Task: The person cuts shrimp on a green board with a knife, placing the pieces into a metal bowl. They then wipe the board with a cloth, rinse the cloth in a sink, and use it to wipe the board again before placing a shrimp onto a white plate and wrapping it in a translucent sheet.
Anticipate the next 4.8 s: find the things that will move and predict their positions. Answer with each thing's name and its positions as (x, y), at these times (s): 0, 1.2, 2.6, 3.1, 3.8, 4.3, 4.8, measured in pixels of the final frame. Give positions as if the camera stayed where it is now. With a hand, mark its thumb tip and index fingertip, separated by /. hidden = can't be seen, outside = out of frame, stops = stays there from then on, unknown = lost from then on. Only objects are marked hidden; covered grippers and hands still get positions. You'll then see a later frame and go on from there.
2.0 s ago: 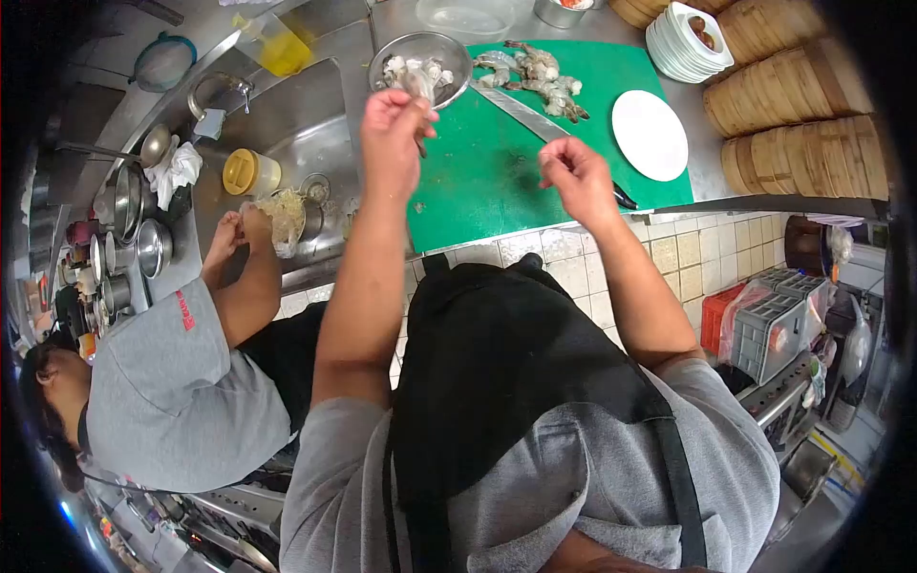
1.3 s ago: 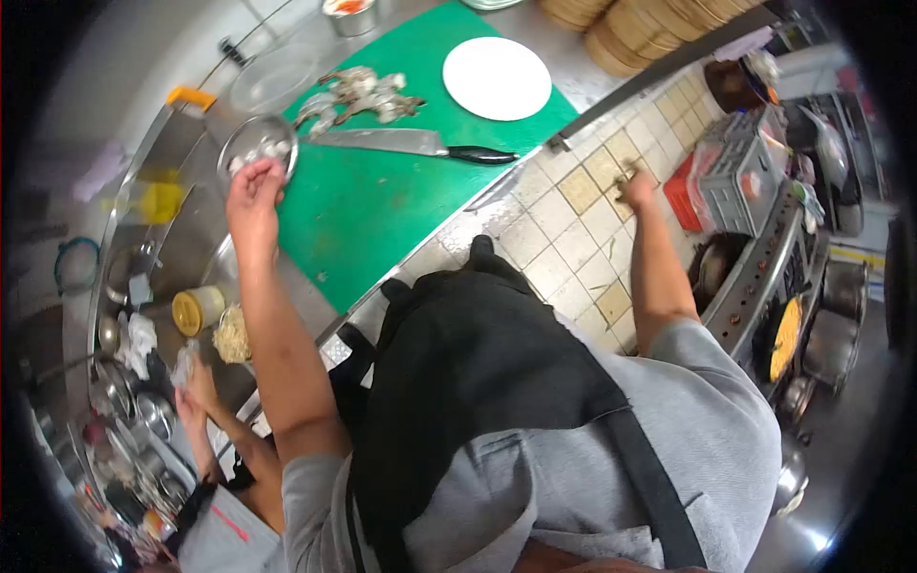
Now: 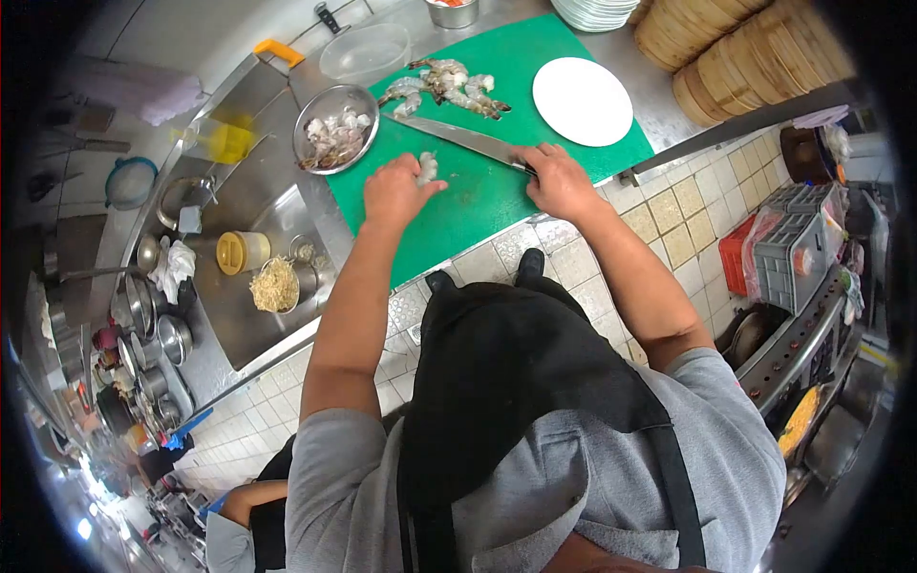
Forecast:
large knife with black handle: (480, 145) (520, 198) (527, 206) (511, 193) (485, 174) (490, 193) (472, 184)
raw grey shrimp: (427, 169) (434, 168) (458, 173) stops
left hand: (435, 179)/(415, 172) (437, 175)/(427, 168) (452, 190)/(444, 180) (454, 189)/(449, 178) (452, 191)/(448, 179) (452, 193)/(445, 179) (453, 199)/(445, 187)
right hand: (537, 177)/(516, 155) (568, 228)/(550, 202) (574, 255)/(554, 218) (552, 236)/(532, 199) (534, 223)/(509, 185) (535, 230)/(510, 197) (521, 225)/(495, 191)

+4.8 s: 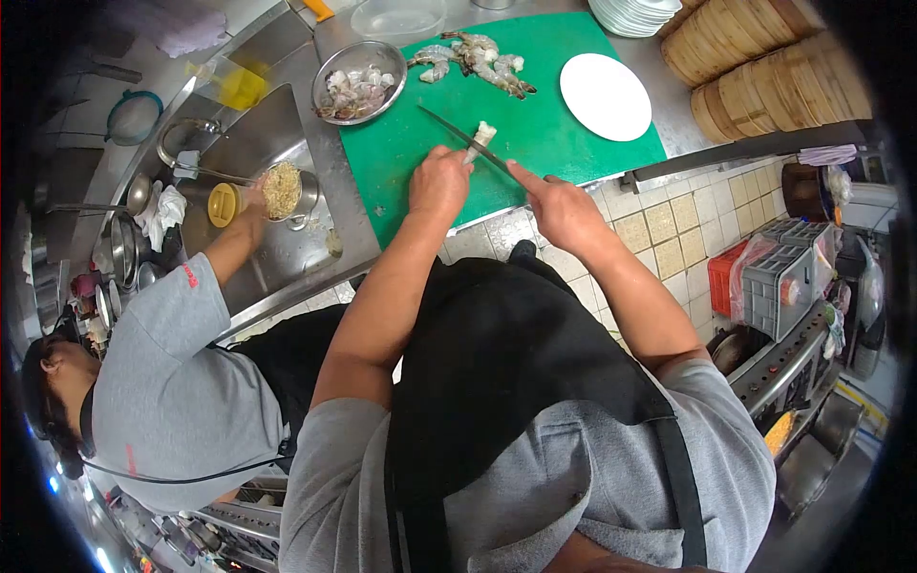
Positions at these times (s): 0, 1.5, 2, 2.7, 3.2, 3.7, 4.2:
large knife with black handle: (490, 156) (480, 176) (536, 145) (446, 101) stops
raw grey shrimp: (479, 142) (476, 145) (483, 132) (447, 140) (441, 142) (417, 143) (393, 147)
left hand: (468, 169)/(462, 156) (461, 176)/(452, 169) (489, 150)/(475, 138) (437, 147)/(458, 138) (434, 153)/(450, 145) (415, 156)/(429, 146) (390, 154)/(404, 141)
right hand: (536, 201)/(516, 163) (527, 215)/(508, 181) (572, 192)/(556, 156) (464, 127)/(464, 114) (450, 127)/(452, 129) (437, 133)/(440, 128) (413, 131)/(414, 134)

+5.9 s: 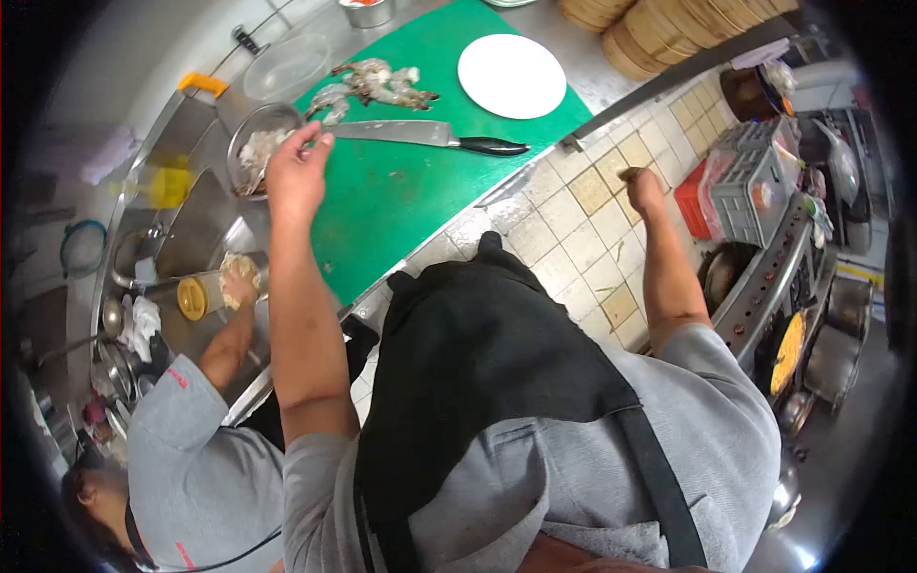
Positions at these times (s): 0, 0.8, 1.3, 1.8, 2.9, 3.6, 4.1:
large knife with black handle: (427, 135) (427, 135) (427, 145) (463, 171) (469, 235) (457, 194) (429, 188)
raw grey shrimp: hidden hidden (377, 85) (354, 177) (358, 184) (374, 174) (373, 175)
left hand: (325, 138)/(312, 128) (390, 97)/(394, 94) (385, 98)/(382, 86) (355, 186)/(342, 182) (359, 172)/(353, 169) (374, 188)/(365, 172) (376, 188)/(367, 176)
right hand: (632, 176)/(628, 170) (485, 168)/(473, 147) (486, 170)/(463, 149) (500, 193)/(488, 183) (511, 245)/(485, 221) (515, 227)/(485, 191) (486, 217)/(457, 183)

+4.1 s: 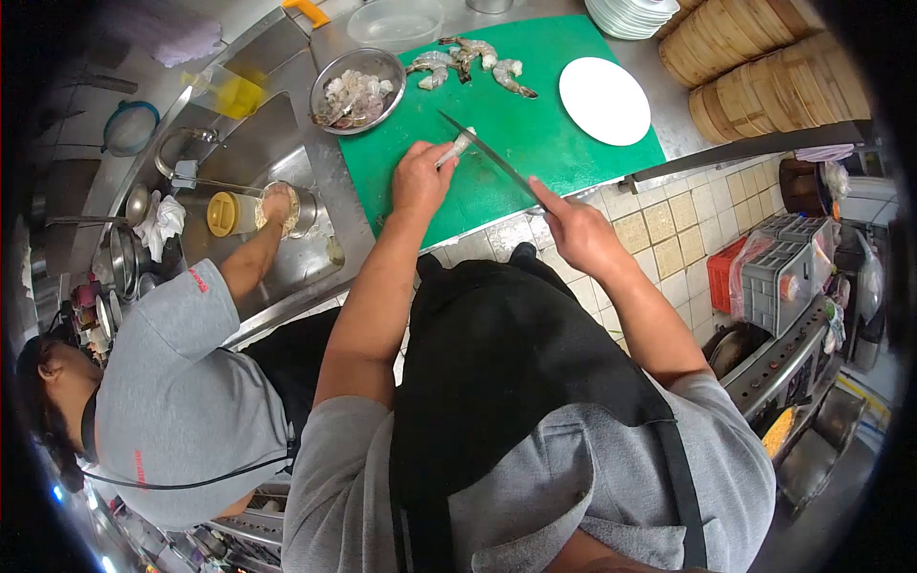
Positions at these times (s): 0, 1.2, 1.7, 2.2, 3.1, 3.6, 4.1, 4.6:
large knife with black handle: (513, 175) (477, 171) (471, 186) (455, 186) (501, 156) (441, 121) stops
raw grey shrimp: (456, 148) (453, 143) (452, 146) (448, 144) (451, 140) (434, 146) stops
left hand: (455, 161)/(450, 146) (448, 167)/(441, 154) (441, 174)/(434, 163) (437, 177)/(428, 170) (450, 151)/(438, 142) (420, 144)/(430, 136) stops
right hand: (554, 220)/(538, 180) (534, 210)/(513, 173) (534, 220)/(512, 183) (521, 217)/(498, 181) (559, 193)/(541, 162) (491, 147)/(489, 129) (443, 143)/(446, 142) (451, 143)/(452, 142)

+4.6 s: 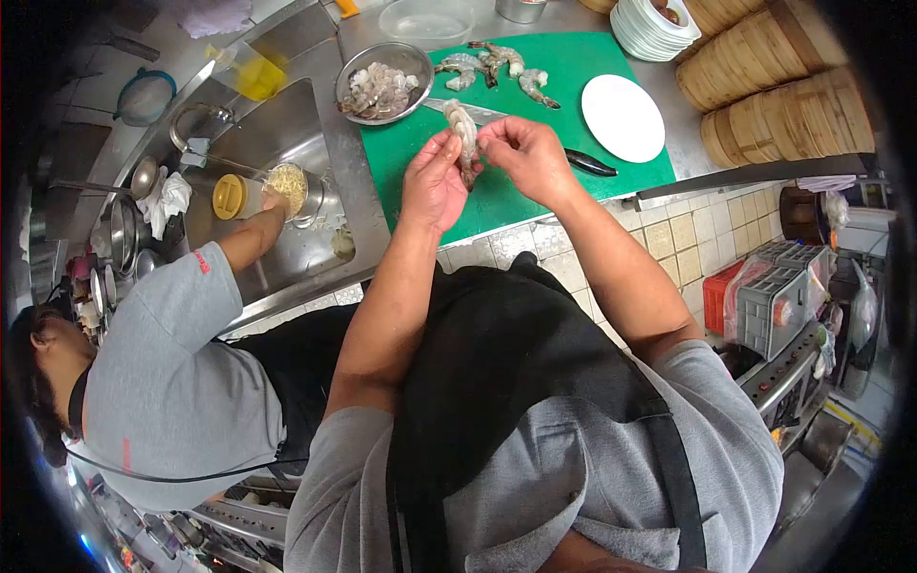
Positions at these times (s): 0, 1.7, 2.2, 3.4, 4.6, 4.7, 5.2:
large knife with black handle: (490, 116) (490, 116) (490, 116) (552, 139) (574, 193) (569, 200) (591, 206)
raw grey shrimp: (532, 86) (532, 86) (536, 80) (444, 137) (445, 141) (444, 144) (454, 138)
left hand: (452, 139)/(459, 130) (458, 87)/(453, 70) (537, 100)/(543, 97) (452, 139)/(435, 144) (450, 140)/(437, 135) (448, 139)/(435, 136) (453, 150)/(441, 136)
right hand: (481, 143)/(481, 143) (673, 240)/(674, 231) (666, 211)/(668, 205) (565, 181)/(564, 177) (571, 222)/(556, 205) (569, 231)/(553, 214) (580, 247)/(568, 228)

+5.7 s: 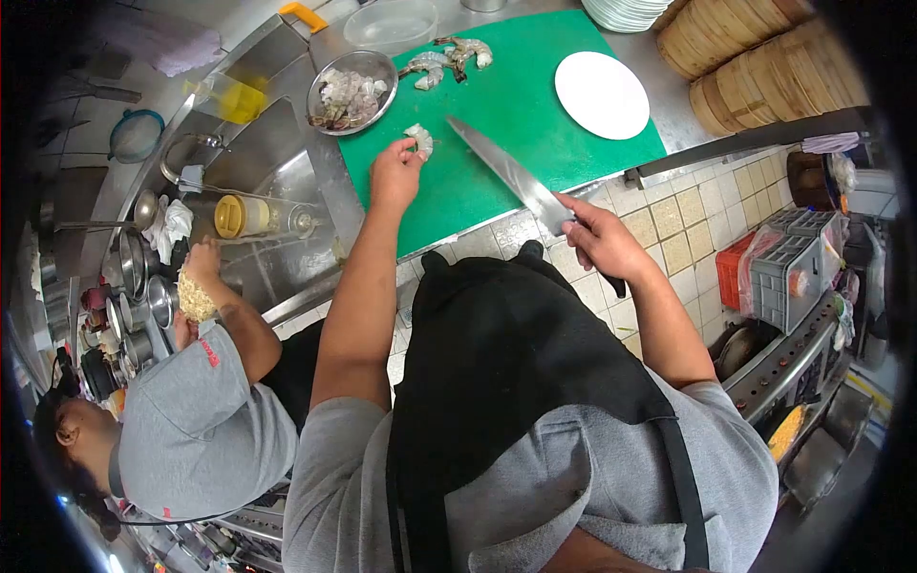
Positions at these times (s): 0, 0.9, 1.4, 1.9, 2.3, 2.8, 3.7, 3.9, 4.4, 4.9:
large knife with black handle: (533, 195) (503, 215) (535, 166) (508, 180) (542, 174) (505, 183) (490, 174) (472, 164) (469, 167) (467, 177)
raw grey shrimp: (421, 142) (374, 159) (394, 164) (410, 162) (406, 162) (419, 155) (439, 150) stops
left hand: (425, 155)/(415, 142) (383, 168)/(373, 163) (387, 178)/(384, 161) (409, 179)/(405, 162) (405, 178)/(398, 167) (416, 169)/(411, 162) (435, 167)/(430, 157) (436, 170)/(431, 160) (434, 173)/(425, 163) (434, 178)/(426, 169)
right hand: (566, 228)/(553, 197) (537, 240)/(521, 208) (567, 204)/(556, 171) (552, 214)/(537, 180) (577, 213)/(565, 184) (548, 215)/(530, 181) (537, 207)/(518, 175) (519, 198)/(500, 165) (528, 204)/(500, 169) (522, 206)/(495, 174)

